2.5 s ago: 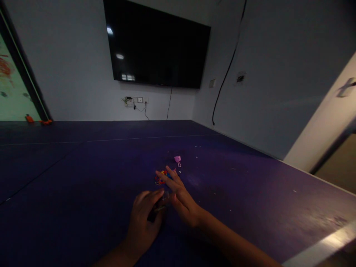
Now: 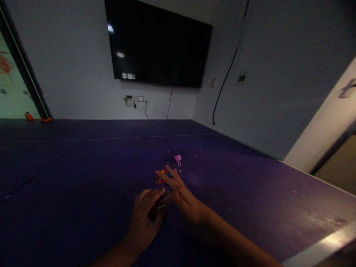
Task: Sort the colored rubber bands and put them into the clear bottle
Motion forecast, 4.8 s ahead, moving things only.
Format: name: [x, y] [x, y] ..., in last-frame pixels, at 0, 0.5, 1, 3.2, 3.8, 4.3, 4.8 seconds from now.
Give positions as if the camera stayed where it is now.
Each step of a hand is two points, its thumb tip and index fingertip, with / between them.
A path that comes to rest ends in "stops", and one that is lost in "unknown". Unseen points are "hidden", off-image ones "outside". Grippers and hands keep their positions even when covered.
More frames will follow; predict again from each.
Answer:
small clear bottle: [159, 205] [158, 205] [158, 205] [148, 189] [151, 191] stops
left hand: [162, 206]/[165, 191] [162, 206]/[165, 193] [161, 205]/[164, 192] [152, 192]/[144, 178] [155, 195]/[149, 180] stops
right hand: [172, 196]/[159, 174] [172, 197]/[159, 175] [171, 195]/[156, 180] [176, 179]/[176, 169] [176, 182]/[174, 175] [169, 172]/[167, 165] unknown

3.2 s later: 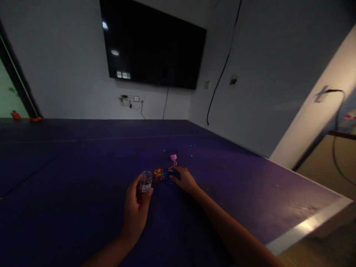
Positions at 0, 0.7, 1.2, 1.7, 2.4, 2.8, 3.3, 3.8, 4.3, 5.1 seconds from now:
small bunch of mostly yellow rubber bands: hidden hidden hidden hidden hidden hidden [160, 164] [154, 171] stops
left hand: [149, 190]/[141, 177] [152, 192]/[146, 178] [153, 192]/[146, 179] [153, 194]/[147, 180] [153, 194]/[148, 181] [151, 192]/[148, 179] [150, 190]/[145, 175] [153, 192]/[147, 176] stops
right hand: [171, 177]/[172, 167] [172, 180]/[169, 173] [165, 171]/[163, 164] unknown

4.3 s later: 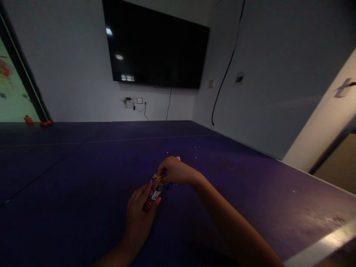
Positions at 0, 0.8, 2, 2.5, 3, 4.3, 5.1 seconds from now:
small bunch of mostly yellow rubber bands: [158, 177] [158, 176] [154, 176] [155, 177] [154, 176] [151, 176] hidden
right hand: [162, 181]/[158, 182] [159, 183]/[156, 182] [159, 179]/[152, 176] [159, 179]/[154, 181] [162, 177]/[152, 179] [153, 174]/[151, 171] [151, 185]/[143, 172]

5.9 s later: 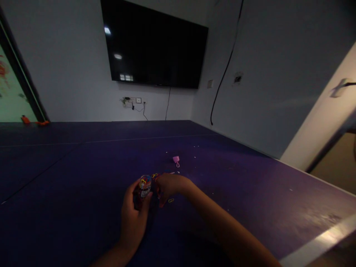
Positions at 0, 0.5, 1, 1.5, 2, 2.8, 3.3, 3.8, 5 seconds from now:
right hand: [162, 205]/[159, 195] [162, 201]/[160, 202] [170, 188]/[167, 183] [166, 209]/[168, 206] [174, 210]/[175, 201] [168, 211]/[167, 205] [166, 193]/[167, 193] [173, 168]/[166, 167] [170, 172]/[166, 176]

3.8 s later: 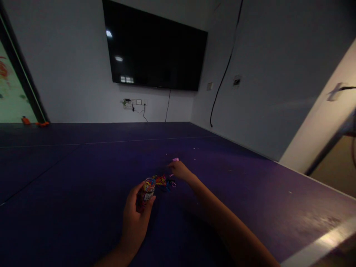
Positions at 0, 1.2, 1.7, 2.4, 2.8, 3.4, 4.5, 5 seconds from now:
left hand: [153, 196]/[144, 185] [153, 197]/[145, 185] [153, 197]/[145, 185] [153, 198]/[147, 185] [151, 197]/[148, 183] [151, 195]/[145, 182] [156, 196]/[152, 183] [156, 195]/[152, 182]
right hand: [173, 170]/[166, 169] [170, 174]/[167, 178] [163, 176]/[158, 180] [156, 184]/[155, 179] [160, 181]/[156, 181] [159, 172]/[155, 173] [158, 181]/[155, 177] [156, 179]/[154, 181]

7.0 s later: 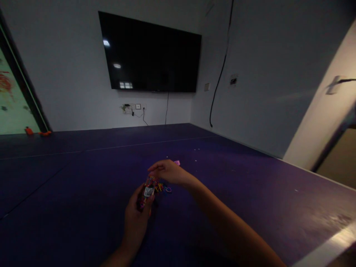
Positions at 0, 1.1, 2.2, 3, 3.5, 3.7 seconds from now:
small clear bottle: [146, 194] [146, 197] [125, 194] [131, 197] [134, 197] [135, 200]
pile of colored rubber bands: [162, 188] [162, 188] [153, 185] stops
left hand: [153, 194]/[147, 185] [151, 198]/[135, 183] [128, 193]/[123, 187] [138, 197]/[126, 184] [139, 197]/[133, 190] [141, 199]/[133, 198]
right hand: [151, 176]/[148, 174] [147, 173]/[148, 172] [148, 213]/[142, 203] [155, 191]/[152, 188] stops

